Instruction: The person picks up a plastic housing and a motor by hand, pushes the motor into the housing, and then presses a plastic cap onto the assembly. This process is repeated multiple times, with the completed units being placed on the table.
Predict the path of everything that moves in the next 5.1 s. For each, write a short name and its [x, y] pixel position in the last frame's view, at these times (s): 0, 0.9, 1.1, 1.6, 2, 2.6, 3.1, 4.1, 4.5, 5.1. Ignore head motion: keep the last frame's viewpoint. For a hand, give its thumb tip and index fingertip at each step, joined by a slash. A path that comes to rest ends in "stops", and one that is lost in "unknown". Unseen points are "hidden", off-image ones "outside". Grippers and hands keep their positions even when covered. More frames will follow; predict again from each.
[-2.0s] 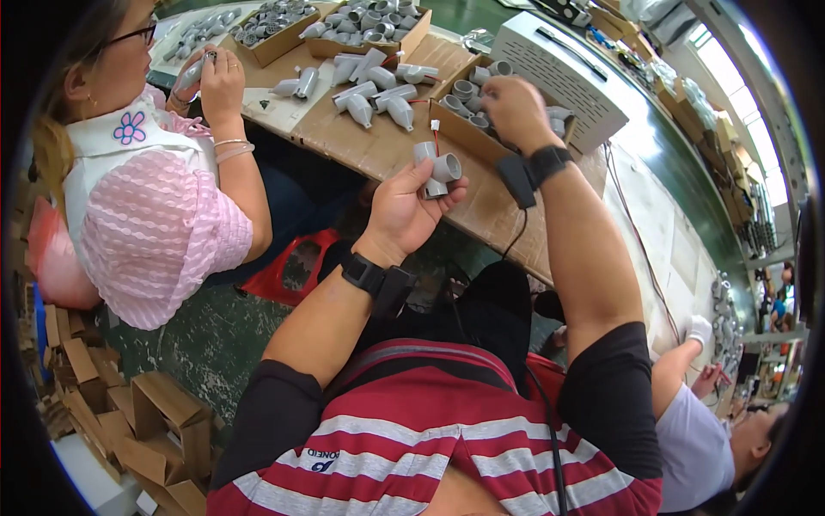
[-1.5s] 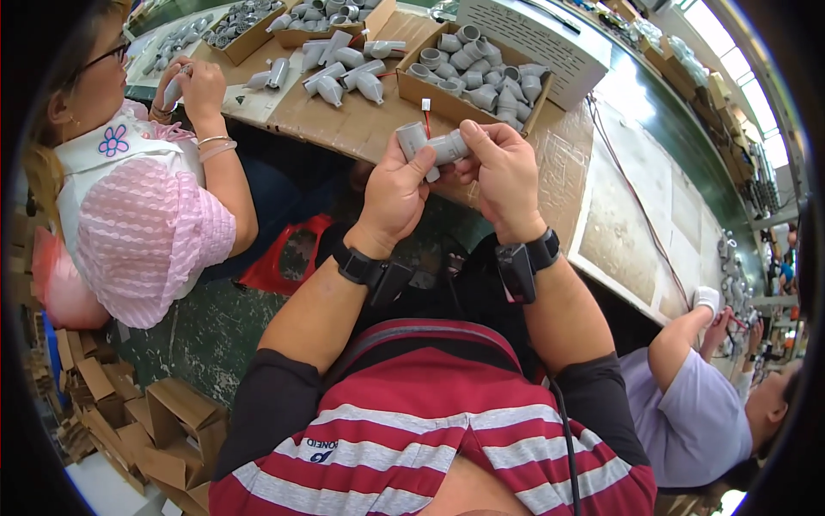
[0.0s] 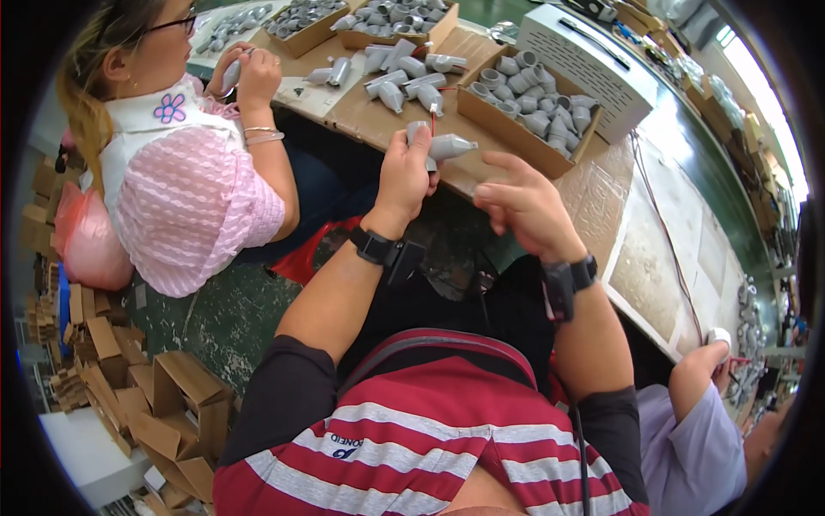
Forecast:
gray T-shaped housing with wire: [423, 144] [408, 118] [415, 127] [416, 126] [424, 131] stops
gray tapered plastic cap: [452, 146] [431, 117] [440, 126] [444, 125] stops
gray T-shaped housing with wire: hidden hidden hidden hidden hidden hidden hidden [619, 229] [489, 184] [490, 184]
left hand: [432, 135]/[434, 140] [425, 136]/[404, 101] [432, 151]/[410, 120] [431, 155]/[414, 129] [479, 188]/[480, 177] [508, 161]/[503, 156] [531, 151]/[515, 157] [538, 175]/[550, 196] [479, 144]/[499, 155] [487, 172]/[495, 165]
right hand: [482, 197]/[479, 174] [534, 228]/[537, 191] [463, 213]/[468, 157] [480, 177]/[482, 148] [513, 180]/[505, 155] [574, 195]/[567, 200] [594, 193]/[585, 187] [601, 238]/[620, 213] [542, 117]/[541, 104] [558, 188]/[549, 172]

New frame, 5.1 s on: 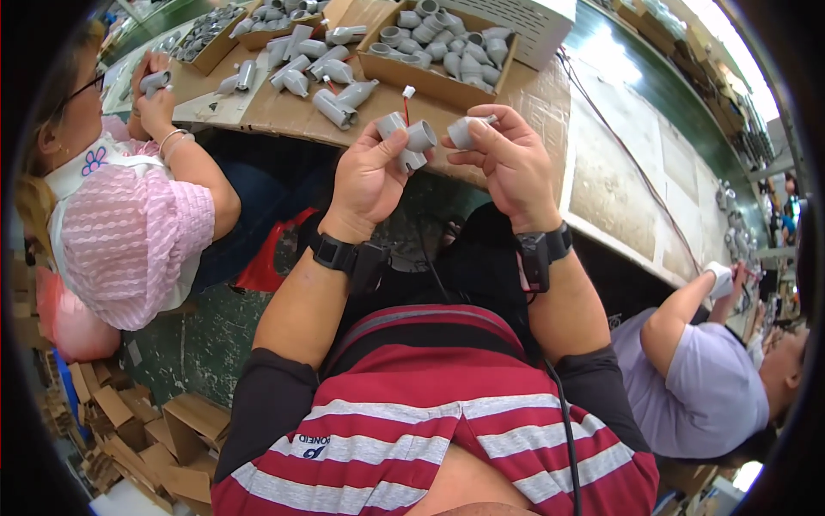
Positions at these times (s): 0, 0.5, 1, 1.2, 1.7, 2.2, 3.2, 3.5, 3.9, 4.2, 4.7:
gray T-shaped housing with wire: [334, 108] [334, 108] [334, 108] [334, 108] [334, 108] [334, 108] [334, 108] [334, 108] [336, 110] [307, 103] [269, 95]
gray tapered plastic cap: [357, 93] [357, 93] [357, 93] [357, 93] [357, 93] [357, 93] [357, 93] [357, 93] [361, 104] [330, 92] [287, 79]
gray T-shaped housing with wire: [404, 141] [415, 153] [415, 154] [412, 153] [406, 162] [393, 153] [427, 183] [410, 146] [386, 117] [325, 103] [333, 95]
gray tapered plastic cap: [468, 130] [460, 152] [457, 162] [452, 162] [445, 169] [429, 163] [436, 162] [438, 162] [399, 129] hidden hidden
assembled gray housing with cap: [291, 76] [291, 76] [291, 76] [291, 76] [291, 76] [291, 76] [291, 76] [291, 76] [297, 81] [269, 77] hidden
left hand: [396, 129]/[406, 120] [414, 146]/[430, 140] [432, 161]/[426, 128] [435, 166]/[423, 129] [424, 174]/[408, 144] [412, 160]/[399, 138] [437, 201]/[422, 163] [414, 155]/[387, 125] [346, 114]/[312, 82] [297, 90]/[269, 75] [335, 73]/[312, 64]
right hand: [476, 125]/[465, 111] [471, 168]/[468, 138] [468, 160]/[463, 150] [469, 149]/[459, 158] [463, 154]/[451, 169] [441, 158]/[437, 172] [435, 225]/[433, 214] [415, 183]/[419, 160] [380, 152]/[380, 100] [330, 120]/[319, 83] [375, 68]/[367, 48]

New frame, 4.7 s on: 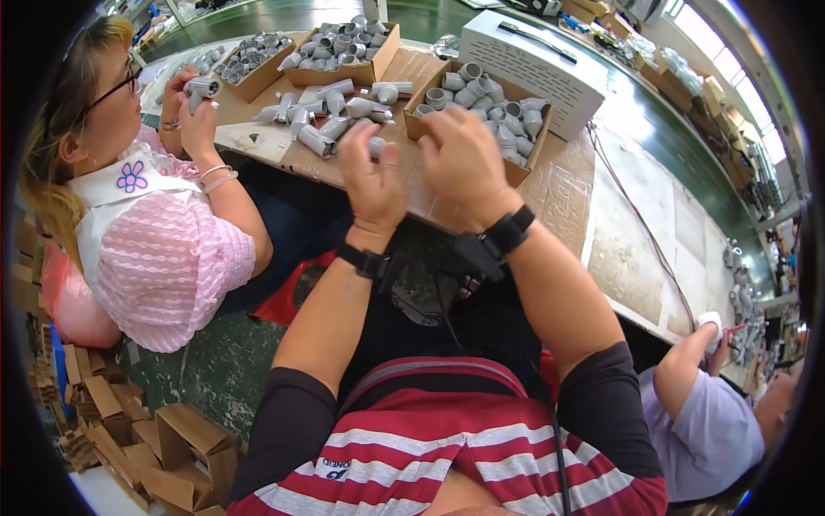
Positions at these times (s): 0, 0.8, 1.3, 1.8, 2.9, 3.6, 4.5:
gray T-shaped housing with wire: [374, 147] [352, 134] stops
gray T-shaped housing with wire: hidden hidden hidden hidden [655, 239] [628, 212] [550, 224]
gray tapered plastic cap: hidden [470, 122] [534, 201] [537, 222] [643, 268] [647, 281] [578, 240]
left hand: [388, 138]/[365, 124] [442, 152]/[439, 145] [496, 203]/[495, 196] [496, 215]/[492, 209] [620, 240]/[623, 232] [623, 224]/[620, 210] [549, 223]/[557, 201]
right hand: [427, 140]/[421, 119] [478, 139]/[482, 131] [544, 205]/[536, 196] [545, 221]/[543, 201] [638, 273]/[647, 260] [641, 284]/[653, 267] [577, 252]/[582, 226]

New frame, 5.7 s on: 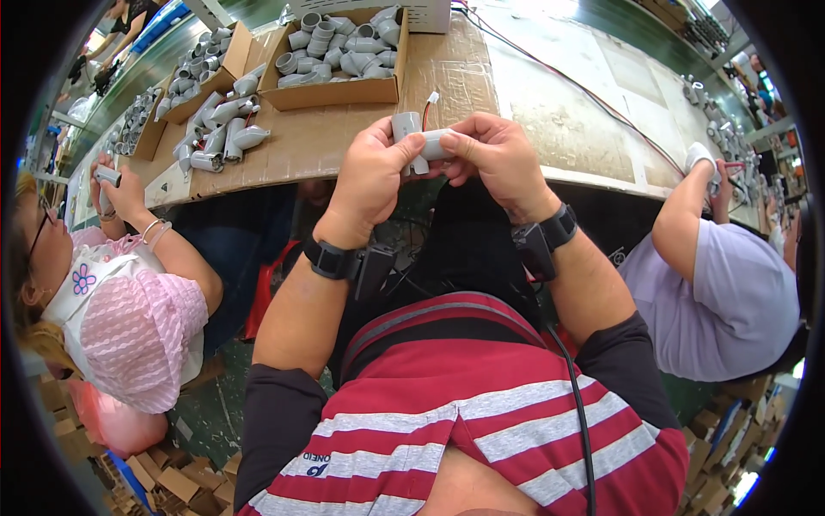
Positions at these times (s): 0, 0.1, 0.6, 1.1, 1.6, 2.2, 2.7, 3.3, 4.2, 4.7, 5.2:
gray T-shaped housing with wire: [410, 139] [405, 135] [376, 153] [345, 157] [299, 167] [252, 147] hidden hidden hidden hidden hidden
gray tapered plastic cap: [442, 143] [439, 139] [405, 152] [393, 156] [350, 140] [286, 130] [268, 122] [271, 121] stops
gray tapered plastic cap: hidden hidden hidden hidden hidden hidden hidden hidden [403, 103] [474, 107] [579, 94]
left hand: [422, 134]/[425, 125] [416, 129]/[418, 120] [382, 135]/[388, 142] [363, 147]/[344, 144] [323, 188]/[274, 146] [287, 135]/[237, 120] [284, 116]/[248, 101] [412, 32]/[393, 36] [423, 107]/[401, 89] [455, 102]/[443, 101] [539, 102]/[544, 80]
right hand: [445, 136]/[442, 137] [442, 134]/[438, 135] [412, 153]/[411, 140] [378, 166]/[383, 155] [337, 159]/[332, 141] [440, 137]/[438, 124] [439, 132]/[439, 126] [467, 121]/[469, 118] [450, 126]/[451, 114] [469, 115]/[480, 97] [592, 97]/[589, 86]

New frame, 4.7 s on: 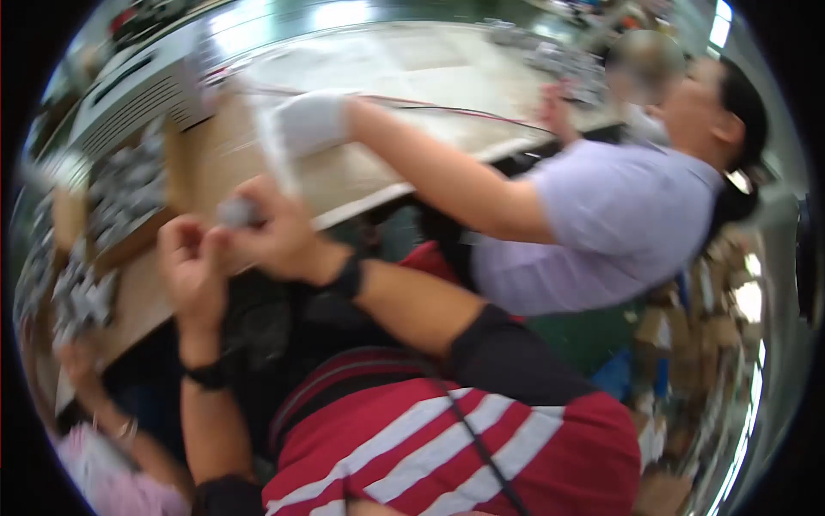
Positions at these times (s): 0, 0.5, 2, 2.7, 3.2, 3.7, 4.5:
gray T-shaped housing with wire: hidden [304, 115] [159, 326] [163, 311] [175, 273] [223, 236] [171, 306]
gray tapered plastic cap: [237, 213] [322, 131] [186, 299] [180, 301] [192, 267] [254, 232] hidden
left hand: [214, 222]/[206, 225] [302, 163]/[300, 134] [145, 269]/[181, 251] [147, 275]/[186, 275] [174, 251]/[185, 239] [206, 223]/[227, 225] [200, 294]/[199, 294]
right hand: [237, 224]/[237, 198] [347, 130]/[344, 115] [216, 284]/[183, 262] [186, 283]/[183, 268] [198, 244]/[206, 255] [247, 219]/[245, 235] [191, 300]/[187, 294]

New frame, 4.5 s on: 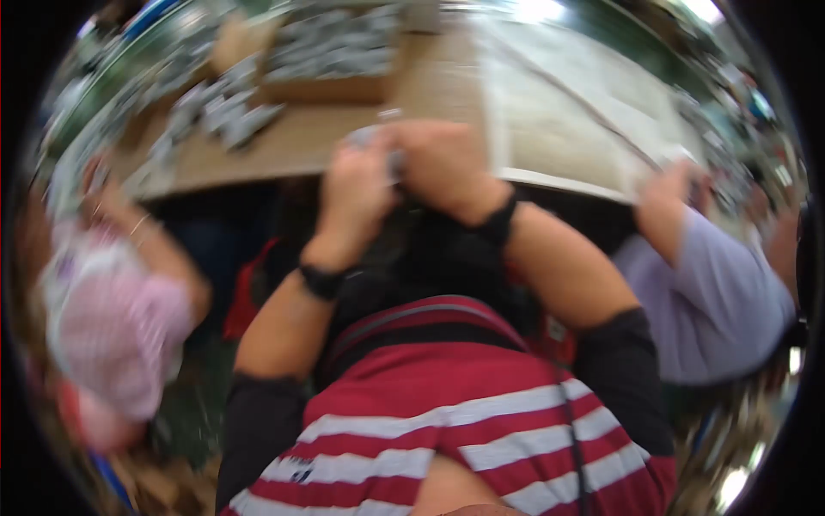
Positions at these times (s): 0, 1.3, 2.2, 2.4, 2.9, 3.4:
gray T-shaped housing with wire: [374, 144] [247, 125] [218, 134] stops
gray tapered plastic cap: hidden [262, 150] [232, 147] stops
gray tapered plastic cap: hidden hidden hidden hidden [357, 14] [440, 117]
left hand: [397, 153]/[387, 156] [279, 170]/[265, 125] [342, 131]/[336, 130] [331, 131]/[325, 132] [338, 133]/[332, 137] [340, 128]/[336, 129]
right hand: [391, 152]/[388, 146] [370, 152]/[372, 146] [388, 116]/[390, 112] [356, 48]/[348, 39] [364, 18]/[354, 4] [445, 128]/[447, 102]

